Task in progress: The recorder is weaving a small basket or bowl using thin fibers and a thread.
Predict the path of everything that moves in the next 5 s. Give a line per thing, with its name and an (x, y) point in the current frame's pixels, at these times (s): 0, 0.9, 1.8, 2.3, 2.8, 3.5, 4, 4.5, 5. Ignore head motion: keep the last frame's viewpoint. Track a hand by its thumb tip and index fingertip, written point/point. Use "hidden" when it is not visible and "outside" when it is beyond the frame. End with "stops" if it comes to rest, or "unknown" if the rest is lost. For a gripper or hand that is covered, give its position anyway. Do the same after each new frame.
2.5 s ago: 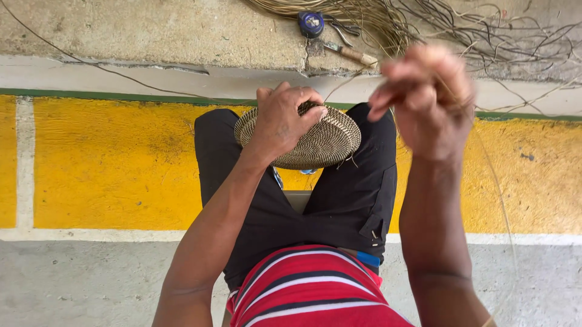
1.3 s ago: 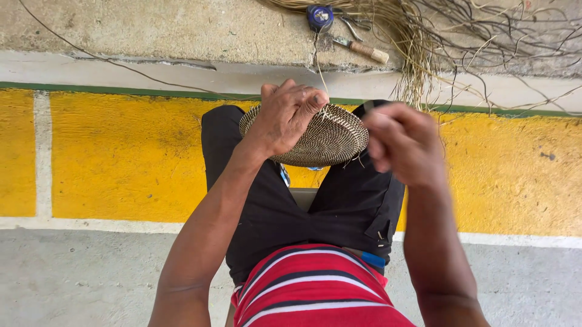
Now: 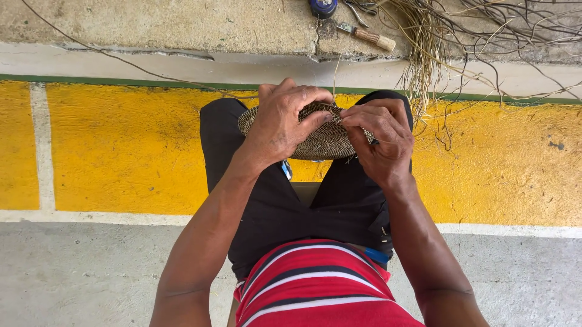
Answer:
small woven basket: (307, 132) (313, 133) (315, 133) (314, 135) (317, 131) (319, 130) (317, 130) (313, 134) (312, 133)
thin pale weaving fiber: (342, 116) (366, 172) (360, 197) (368, 176) (346, 67) (339, 69) (336, 91) (354, 176) (467, 140)
left hand: (332, 122)/(332, 103) (321, 124)/(340, 99) (329, 133)/(344, 120) (329, 122)/(343, 111) (332, 124)/(346, 114) (337, 117)/(346, 109) (335, 103)/(333, 96) (336, 106)/(332, 106) (329, 84)/(327, 99)
right hand: (342, 123)/(346, 121) (351, 132)/(346, 124) (335, 102)/(333, 106) (340, 57)/(331, 85) outside outside outside (345, 112)/(341, 105) (511, 153)/(502, 164)

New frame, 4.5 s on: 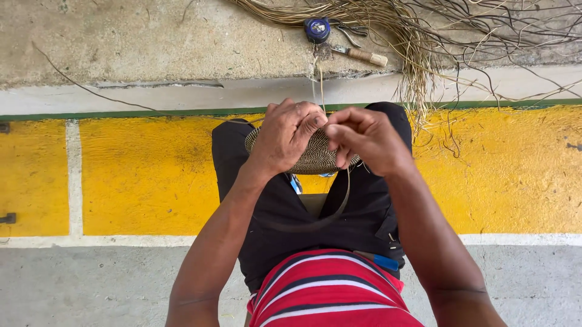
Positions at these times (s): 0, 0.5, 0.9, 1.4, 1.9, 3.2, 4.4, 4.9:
thin pale weaving fiber: (347, 182) (444, 140) (351, 128) (420, 121) (418, 176) hidden (331, 99) (366, 177)
left hand: (324, 119)/(322, 120) (317, 100)/(318, 115) (319, 117)/(318, 115) (320, 128)/(322, 111) (318, 128)/(325, 109) (323, 136)/(333, 124) (318, 125)/(318, 116) (321, 122)/(321, 123)
right hand: (334, 124)/(330, 119) (486, 147)/(478, 158) (358, 132)/(362, 131) (335, 130)/(339, 125) (332, 134)/(330, 125) unknown

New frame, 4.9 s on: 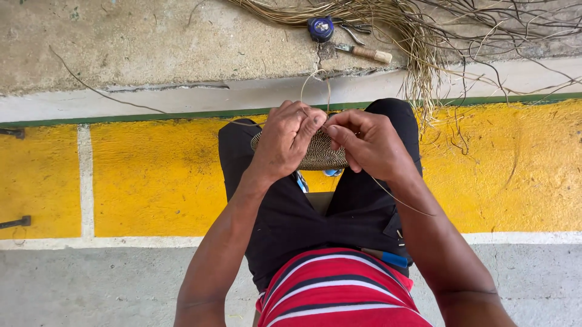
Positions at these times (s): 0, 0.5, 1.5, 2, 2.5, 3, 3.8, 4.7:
thin pale weaving fiber: (368, 174) (313, 95) (333, 127) (396, 134) (392, 115) (392, 137) (329, 166) (325, 113)
left hand: (322, 121)/(322, 122) (308, 106)/(315, 117) (312, 127)/(319, 115) (313, 128)/(320, 113) (309, 131)/(320, 113) (313, 153)/(327, 135) (316, 150)/(323, 138) (318, 147)/(329, 135)
right hand: (331, 132)/(326, 133) (441, 129)/(431, 126) (331, 131)/(334, 128) (325, 132)/(327, 125) (325, 138)/(326, 129) (329, 100)/(331, 103) (329, 138)/(328, 126) (337, 62)/(330, 71)

